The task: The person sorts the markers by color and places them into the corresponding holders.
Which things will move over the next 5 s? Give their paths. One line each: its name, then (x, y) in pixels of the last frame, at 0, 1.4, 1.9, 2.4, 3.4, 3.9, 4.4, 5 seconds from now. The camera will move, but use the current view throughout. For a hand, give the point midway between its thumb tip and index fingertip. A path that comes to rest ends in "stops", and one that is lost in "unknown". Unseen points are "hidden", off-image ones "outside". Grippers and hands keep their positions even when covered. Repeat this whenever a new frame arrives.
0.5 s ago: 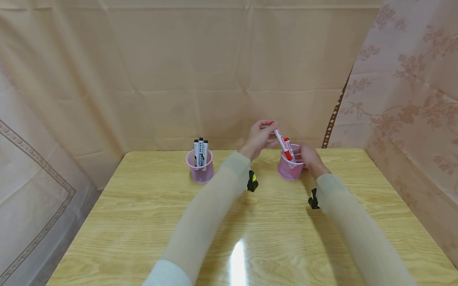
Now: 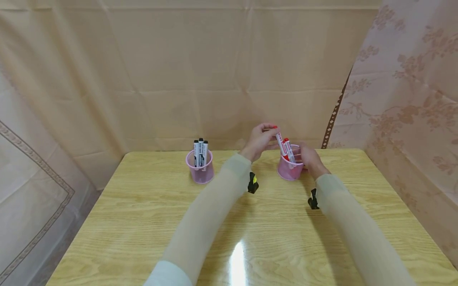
white marker with red cap: (282, 145) (288, 149) (290, 152) (292, 155) hidden hidden hidden (292, 156)
left hand: (280, 129) (286, 133) (287, 135) (292, 138) (297, 144) (296, 144) (296, 144) (292, 143)

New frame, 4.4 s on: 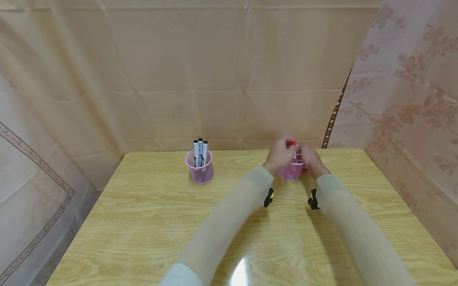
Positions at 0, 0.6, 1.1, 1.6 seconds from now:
left hand: (296, 144) (292, 143) (287, 142) (283, 143)

